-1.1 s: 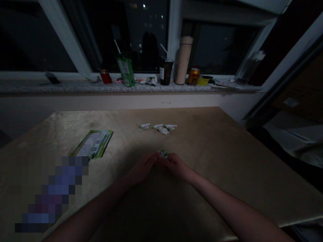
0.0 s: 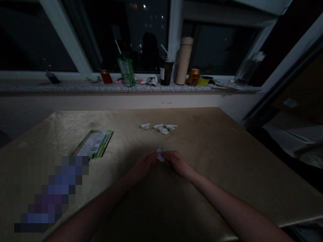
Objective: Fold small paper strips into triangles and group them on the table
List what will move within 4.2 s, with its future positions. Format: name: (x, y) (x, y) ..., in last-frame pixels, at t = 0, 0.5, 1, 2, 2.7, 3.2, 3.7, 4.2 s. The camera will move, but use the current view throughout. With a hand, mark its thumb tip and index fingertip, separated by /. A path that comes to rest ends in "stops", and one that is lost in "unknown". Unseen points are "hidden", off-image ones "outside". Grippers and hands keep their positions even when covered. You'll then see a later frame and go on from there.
left hand: (158, 153)/(157, 163) (158, 154)/(160, 159) (159, 153)/(160, 161) (165, 160)/(161, 173) (167, 166)/(163, 177) (168, 165)/(167, 176) (163, 161)/(160, 169) (162, 157)/(163, 168)
right hand: (162, 153)/(167, 163) (159, 157)/(165, 166) (163, 153)/(167, 161) (164, 152)/(167, 158) (164, 154)/(165, 159) (161, 152)/(165, 160) (163, 150)/(166, 157) (165, 149)/(165, 152)

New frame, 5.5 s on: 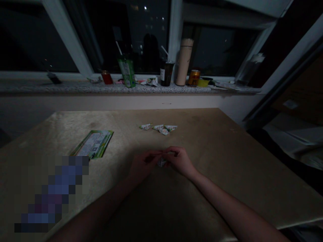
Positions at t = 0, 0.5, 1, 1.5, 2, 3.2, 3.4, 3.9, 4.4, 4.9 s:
small folded green-and-white paper: (162, 161) (162, 161) (161, 161) (160, 159) (161, 155) (157, 155) (157, 155) (157, 155) (158, 155) (160, 153)
left hand: (160, 156)/(161, 155) (158, 157)/(161, 156) (159, 160)/(162, 155) (154, 155)/(153, 152) (153, 153)/(159, 154) (161, 160)/(155, 155) (161, 160)/(155, 155) (161, 161)/(161, 154) (161, 158)/(160, 156) (161, 157)/(159, 161)
right hand: (161, 154)/(162, 155) (161, 155)/(161, 156) (160, 155)/(162, 157) (164, 153)/(164, 154) (168, 151)/(165, 154) (162, 161)/(157, 156) (163, 159)/(160, 158) (162, 160)/(160, 160) (163, 158)/(164, 156) (162, 156)/(166, 157)

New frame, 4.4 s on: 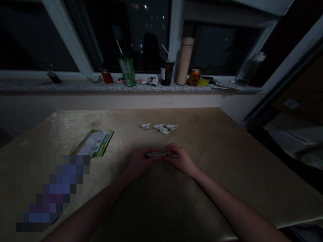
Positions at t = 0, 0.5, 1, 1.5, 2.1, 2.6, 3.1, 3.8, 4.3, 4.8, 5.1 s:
small folded green-and-white paper: (158, 154) (160, 152) (159, 153) (159, 152) (160, 156) (160, 154) (161, 153) (161, 154) (161, 149) stops
left hand: (161, 157)/(160, 155) (161, 156)/(159, 160) (160, 156)/(158, 162) (161, 155)/(161, 161) (160, 160)/(157, 167) (161, 158)/(159, 167) (160, 158)/(157, 167) (160, 156)/(157, 166) (155, 147)/(159, 145) (152, 145)/(159, 145) (154, 149)/(160, 145)
right hand: (163, 157)/(165, 155) (162, 156)/(166, 156) (161, 156)/(168, 162) (162, 153)/(168, 159) (161, 161)/(165, 164) (163, 159)/(166, 162) (165, 157)/(169, 167) (167, 151)/(171, 162) (169, 146)/(164, 147) (169, 145)/(162, 145) (168, 146)/(161, 146)

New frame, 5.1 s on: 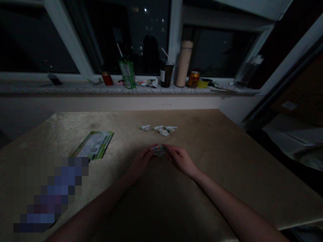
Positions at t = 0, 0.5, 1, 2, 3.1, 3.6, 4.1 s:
left hand: (154, 151)/(159, 146) (155, 154)/(161, 148) (154, 148)/(160, 148) (152, 145)/(160, 150) (154, 148)/(154, 147) (154, 147)/(154, 147) (151, 144)/(151, 144)
right hand: (168, 148)/(160, 147) (166, 149)/(159, 149) (167, 148)/(168, 152) (168, 147)/(170, 151) (171, 145)/(171, 149) (170, 145)/(171, 148) (166, 142)/(168, 145)

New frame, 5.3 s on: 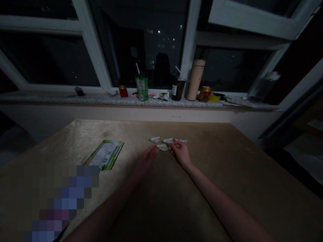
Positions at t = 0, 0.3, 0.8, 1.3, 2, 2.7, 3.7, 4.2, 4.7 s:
green-and-white printed paper slip: (106, 155) (106, 155) (106, 155) (106, 155) (106, 155) (106, 155) (107, 155) (105, 156) (113, 165)
left hand: (158, 152)/(158, 145) (158, 152)/(159, 145) (155, 152)/(157, 149) (143, 163)/(147, 162) (111, 167)/(103, 157) (106, 169)/(101, 159) (109, 164)/(101, 159) unknown
right hand: (170, 143)/(172, 146) (170, 144)/(173, 146) (171, 143)/(172, 146) (162, 152)/(161, 154) (129, 165)/(125, 157) (110, 177)/(112, 160) (115, 169)/(109, 167) (113, 172)/(108, 171) (126, 174)/(119, 174)

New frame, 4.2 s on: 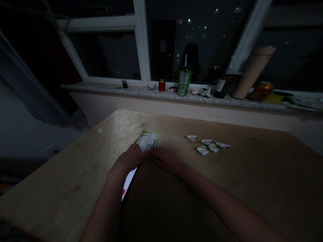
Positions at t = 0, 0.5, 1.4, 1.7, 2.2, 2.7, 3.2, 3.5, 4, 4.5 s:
green-and-white printed paper slip: (149, 144) (154, 153) (184, 162) (194, 171) (207, 183) (217, 189) (219, 188) (219, 186) (219, 178) (216, 175)
right hand: (153, 159)/(147, 157) (163, 164)/(157, 162) (194, 176)/(184, 171) (205, 188)/(195, 183) (220, 206)/(209, 198) (227, 218)/(215, 205) (228, 216)/(219, 203) (228, 209)/(221, 203) (222, 188)/(218, 190) (218, 172)/(217, 179)

